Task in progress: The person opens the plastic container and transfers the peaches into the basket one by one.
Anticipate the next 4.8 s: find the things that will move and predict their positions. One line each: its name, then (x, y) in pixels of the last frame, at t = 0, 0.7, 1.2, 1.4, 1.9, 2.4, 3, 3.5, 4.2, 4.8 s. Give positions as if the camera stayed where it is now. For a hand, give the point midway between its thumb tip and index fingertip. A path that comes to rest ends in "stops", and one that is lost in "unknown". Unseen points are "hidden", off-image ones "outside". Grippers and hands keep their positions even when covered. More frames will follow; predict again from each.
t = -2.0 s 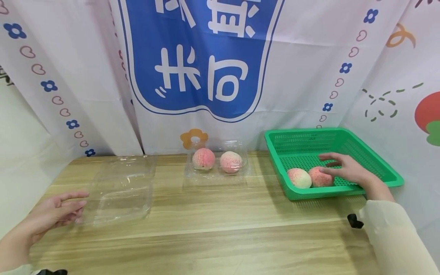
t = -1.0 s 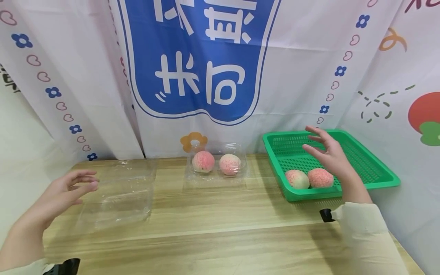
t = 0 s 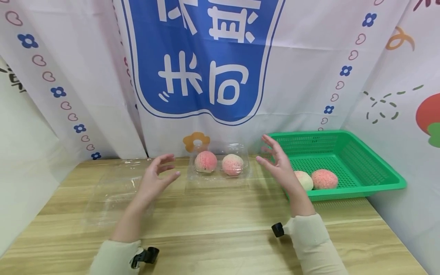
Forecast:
clear plastic clamshell container: (219, 166) (219, 166) (219, 165) (219, 165) (220, 164) (217, 161) (219, 169) (224, 179) (225, 188) (226, 190)
pink and cream peach: (232, 165) (232, 165) (232, 164) (232, 164) (234, 163) (232, 159) (235, 167) (239, 177) (241, 184) (241, 184)
pink and cream peach: (206, 162) (206, 162) (205, 161) (205, 161) (205, 161) (203, 159) (203, 167) (208, 176) (209, 185) (209, 185)
left hand: (171, 164) (187, 167) (188, 167) (188, 167) (189, 168) (186, 166) (187, 176) (191, 188) (190, 198) (191, 199)
right hand: (254, 146) (241, 160) (239, 167) (239, 167) (239, 166) (239, 164) (242, 174) (249, 184) (250, 193) (252, 195)

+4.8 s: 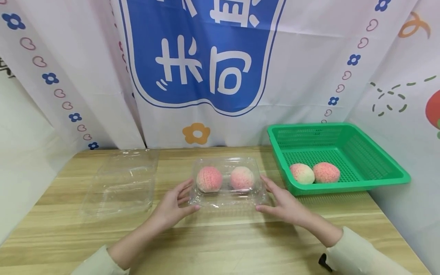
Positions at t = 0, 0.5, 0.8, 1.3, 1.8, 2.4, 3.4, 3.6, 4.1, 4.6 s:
left hand: (190, 192) (187, 192) (185, 201) (185, 201) (184, 200) (188, 201) (186, 202) (186, 202) (187, 200) (189, 199)
right hand: (252, 189) (229, 182) (207, 189) (193, 192) (192, 193) (193, 194) (243, 186) (244, 187) (246, 190) (247, 190)

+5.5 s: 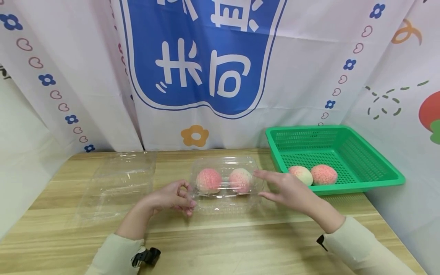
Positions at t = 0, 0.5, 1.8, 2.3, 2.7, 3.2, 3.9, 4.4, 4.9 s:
right hand: (250, 184) (251, 174) (249, 133) (247, 124) (245, 124) (243, 127) (249, 126) (236, 156) (227, 173)

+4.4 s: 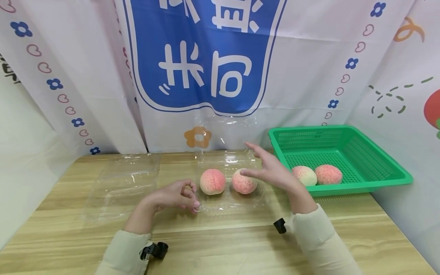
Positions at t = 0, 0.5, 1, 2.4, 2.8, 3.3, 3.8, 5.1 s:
pink and cream peach: (244, 181) (243, 182) (242, 184) (240, 187) (240, 186) (239, 184) (239, 181) (261, 168)
right hand: (238, 156) (229, 173) (228, 182) (228, 187) (227, 186) (227, 185) (227, 182) (248, 169)

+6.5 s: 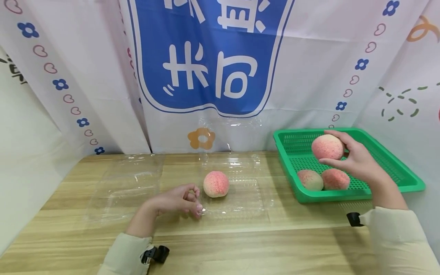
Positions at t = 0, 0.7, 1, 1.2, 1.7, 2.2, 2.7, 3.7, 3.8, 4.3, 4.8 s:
pink and cream peach: (327, 148) (346, 148) (346, 148) (346, 150) (343, 155) (341, 161) (339, 164) (332, 163) stops
right hand: (316, 147) (334, 145) (334, 146) (335, 147) (332, 152) (330, 158) (328, 161) (332, 147) (333, 146) (327, 136) (305, 128)

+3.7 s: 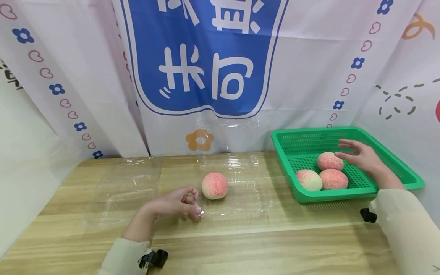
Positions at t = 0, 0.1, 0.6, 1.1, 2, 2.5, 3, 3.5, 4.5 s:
pink and cream peach: (214, 186) (214, 186) (214, 186) (214, 186) (214, 186) (214, 186) (214, 186) (214, 187) (214, 197)
right hand: (330, 146) (331, 145) (324, 136) (302, 127) (242, 147) (216, 168) (209, 177) (208, 186) (205, 197)

